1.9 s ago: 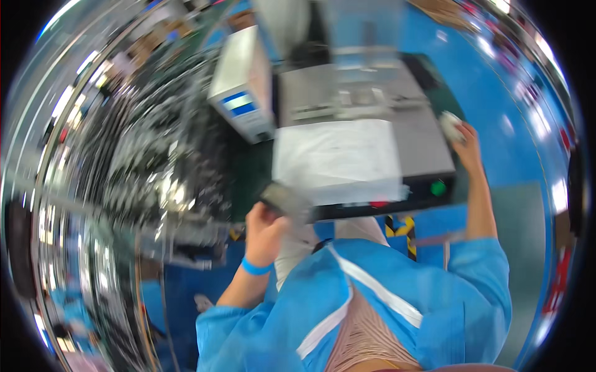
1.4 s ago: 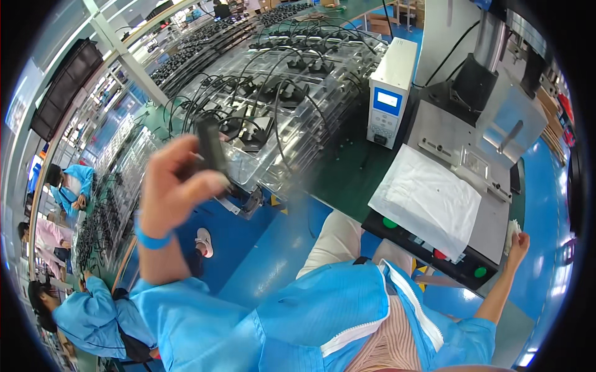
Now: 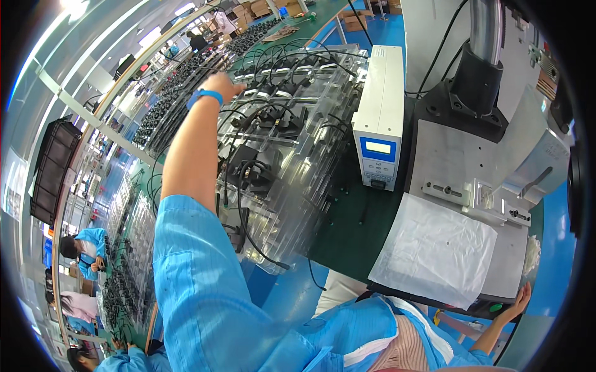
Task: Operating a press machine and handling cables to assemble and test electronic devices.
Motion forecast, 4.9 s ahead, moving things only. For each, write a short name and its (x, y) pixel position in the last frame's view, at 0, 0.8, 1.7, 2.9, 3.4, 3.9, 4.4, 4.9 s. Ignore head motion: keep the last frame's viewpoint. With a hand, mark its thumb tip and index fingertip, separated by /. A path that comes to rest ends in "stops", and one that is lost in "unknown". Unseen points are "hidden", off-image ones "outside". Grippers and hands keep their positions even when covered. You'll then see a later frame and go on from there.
black display unit with cable: hidden (294, 83) (370, 258) (463, 339) (419, 327) (476, 199) (485, 187) (484, 189)
left hand: (248, 88)/(227, 93) (293, 92)/(281, 90) (349, 282)/(371, 238) (437, 334)/(461, 330) (405, 324)/(421, 330) (458, 207)/(471, 188) (474, 194)/(476, 176) (471, 194)/(475, 177)
right hand: (523, 293)/(527, 285) (519, 296)/(524, 287) (528, 300)/(537, 287) (488, 313)/(495, 305) (486, 263)/(489, 256) (498, 250)/(501, 238) (506, 269)/(509, 260) (516, 223)/(517, 210)

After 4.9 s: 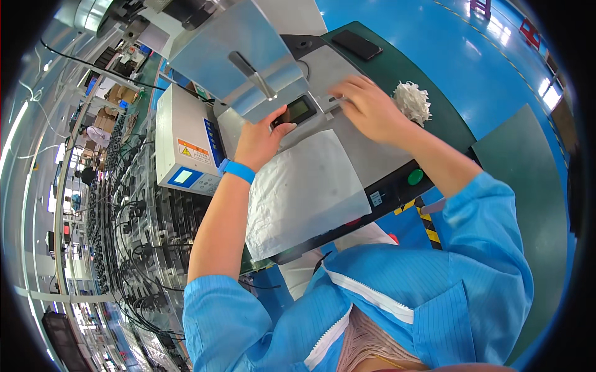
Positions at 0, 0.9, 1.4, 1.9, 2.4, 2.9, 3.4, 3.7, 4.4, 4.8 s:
white protective sheet: (305, 193) (305, 193) (301, 196) (295, 152) (298, 150) (298, 150) (298, 150) (299, 147) (294, 192) (294, 192)
left hand: (287, 127)/(281, 112) (279, 117)/(286, 105) (255, 142)/(250, 126) (261, 197)/(244, 177) (292, 247)/(259, 218) (296, 240)/(258, 211) (304, 214)/(283, 190) (308, 212)/(290, 187) (290, 245)/(270, 223) (307, 239)/(291, 211)
right hand: (344, 101)/(332, 92) (312, 95)/(311, 64) (336, 135)/(337, 130) (311, 78)/(310, 75) (408, 164)/(402, 112) (413, 149)/(410, 116) (375, 113)/(366, 93) (369, 108)/(361, 97) (361, 131)/(349, 115) (308, 101)/(306, 92)

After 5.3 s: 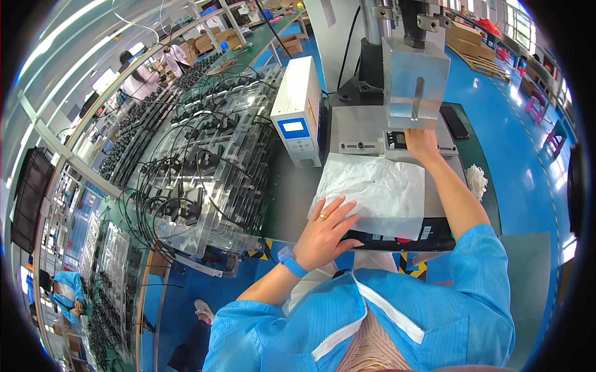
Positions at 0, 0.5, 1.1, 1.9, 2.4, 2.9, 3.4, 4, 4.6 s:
black display unit with cable: (398, 140) (402, 137) (387, 170) (349, 235) (354, 238) (310, 212) (326, 217) (332, 220) (325, 226)
small white peel-off strip: hidden hidden hidden hidden hidden hidden (357, 236) (396, 232) (477, 181)
left hand: (356, 242)/(359, 217) (347, 245)/(349, 224) (371, 288)/(370, 260) (356, 263)/(354, 224) (359, 264)/(359, 227) (329, 229)/(314, 196) (341, 238)/(332, 205) (343, 240)/(335, 204) (333, 240)/(324, 207)
right hand: (406, 127)/(406, 119) (405, 129)/(404, 120) (373, 292)/(365, 294) (380, 237)/(378, 235) (382, 238)/(382, 237) (392, 268)/(388, 264) (370, 247)/(370, 247) (418, 244)/(420, 244) (481, 174)/(482, 185)

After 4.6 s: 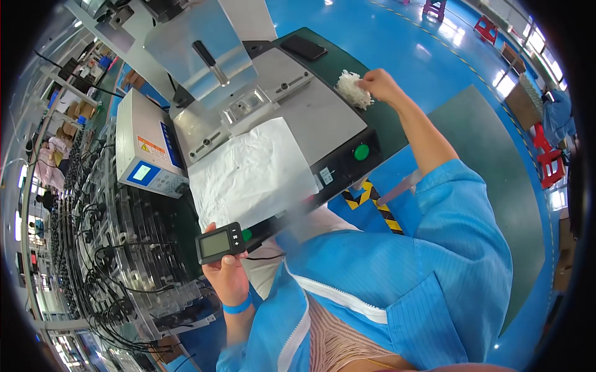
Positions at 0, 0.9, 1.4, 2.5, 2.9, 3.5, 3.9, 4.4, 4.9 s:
black display unit with cable: (221, 243) (235, 234) (248, 250) (252, 265) (259, 252) (258, 244) (241, 253) (66, 319) (62, 236)
left hand: (232, 255)/(210, 226) (235, 248)/(224, 212) (263, 266)/(245, 229) (263, 286)/(259, 255) (270, 276)/(257, 237) (272, 261)/(255, 230) (252, 272)/(227, 242) (84, 322)/(52, 309) (70, 245)/(62, 246)
right hand: (357, 76)/(366, 85) (290, 176)/(279, 178) (276, 236)/(264, 237) (282, 263)/(264, 267) (276, 239)/(256, 244) (273, 225)/(257, 230) (281, 232)/(265, 233) (310, 231)/(305, 230) (315, 227)/(314, 224)

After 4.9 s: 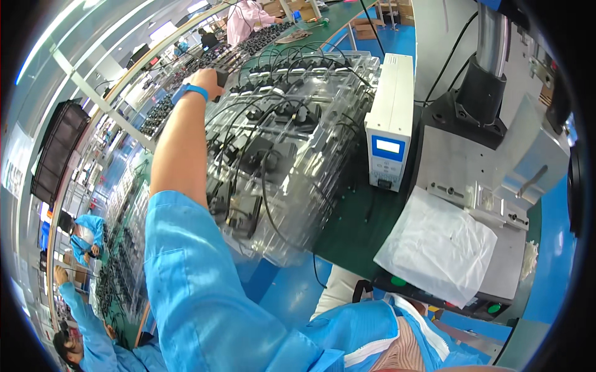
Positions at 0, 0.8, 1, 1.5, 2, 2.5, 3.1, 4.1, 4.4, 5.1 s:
left hand: (221, 94)/(210, 85) (204, 103)/(193, 107) (173, 153)/(169, 151) (319, 303)/(321, 299) (330, 299)/(329, 298) (290, 293)/(287, 285) (284, 297)/(287, 291) (203, 145)/(198, 132) (227, 147)/(220, 141) (183, 133)/(190, 131)
right hand: (402, 299)/(403, 295) (391, 294)/(392, 293) (386, 295)/(393, 289) (391, 297)/(396, 288) (398, 284)/(394, 281) (409, 292)/(407, 291) (401, 299)/(397, 299) (294, 99)/(307, 115) (273, 109)/(275, 123) (286, 90)/(280, 100)

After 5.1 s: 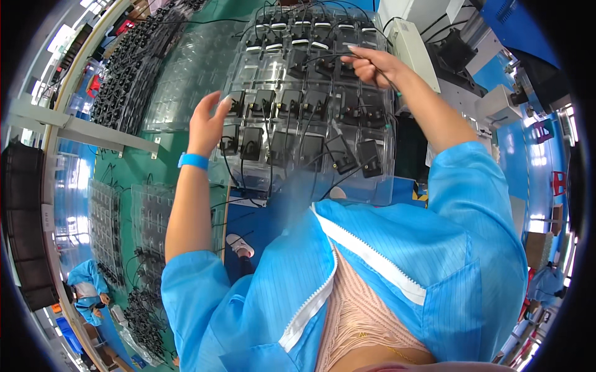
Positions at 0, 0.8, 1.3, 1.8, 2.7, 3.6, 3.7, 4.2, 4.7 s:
bunch of black cabled display units: (312, 100) (328, 101) (319, 98) (302, 98) (296, 101) (289, 88) (286, 87) (253, 206) outside
bunch of black cabled display units: (298, 150) (298, 150) (298, 150) (298, 150) (293, 152) (302, 151) (295, 157) (268, 334) outside
left hand: (232, 101)/(225, 98) (286, 125)/(290, 127) (291, 140)/(303, 133) (323, 136)/(332, 136) (288, 190)/(289, 177) (282, 146)/(306, 160) (263, 147)/(295, 160) (250, 357)/(283, 340) outside
right hand: (352, 52)/(346, 59) (384, 104)/(393, 117) (374, 105)/(385, 119) (310, 98)/(315, 107) (311, 65)/(317, 73) (287, 51)/(292, 58) (285, 47)/(290, 55) (256, 100)/(269, 109) outside

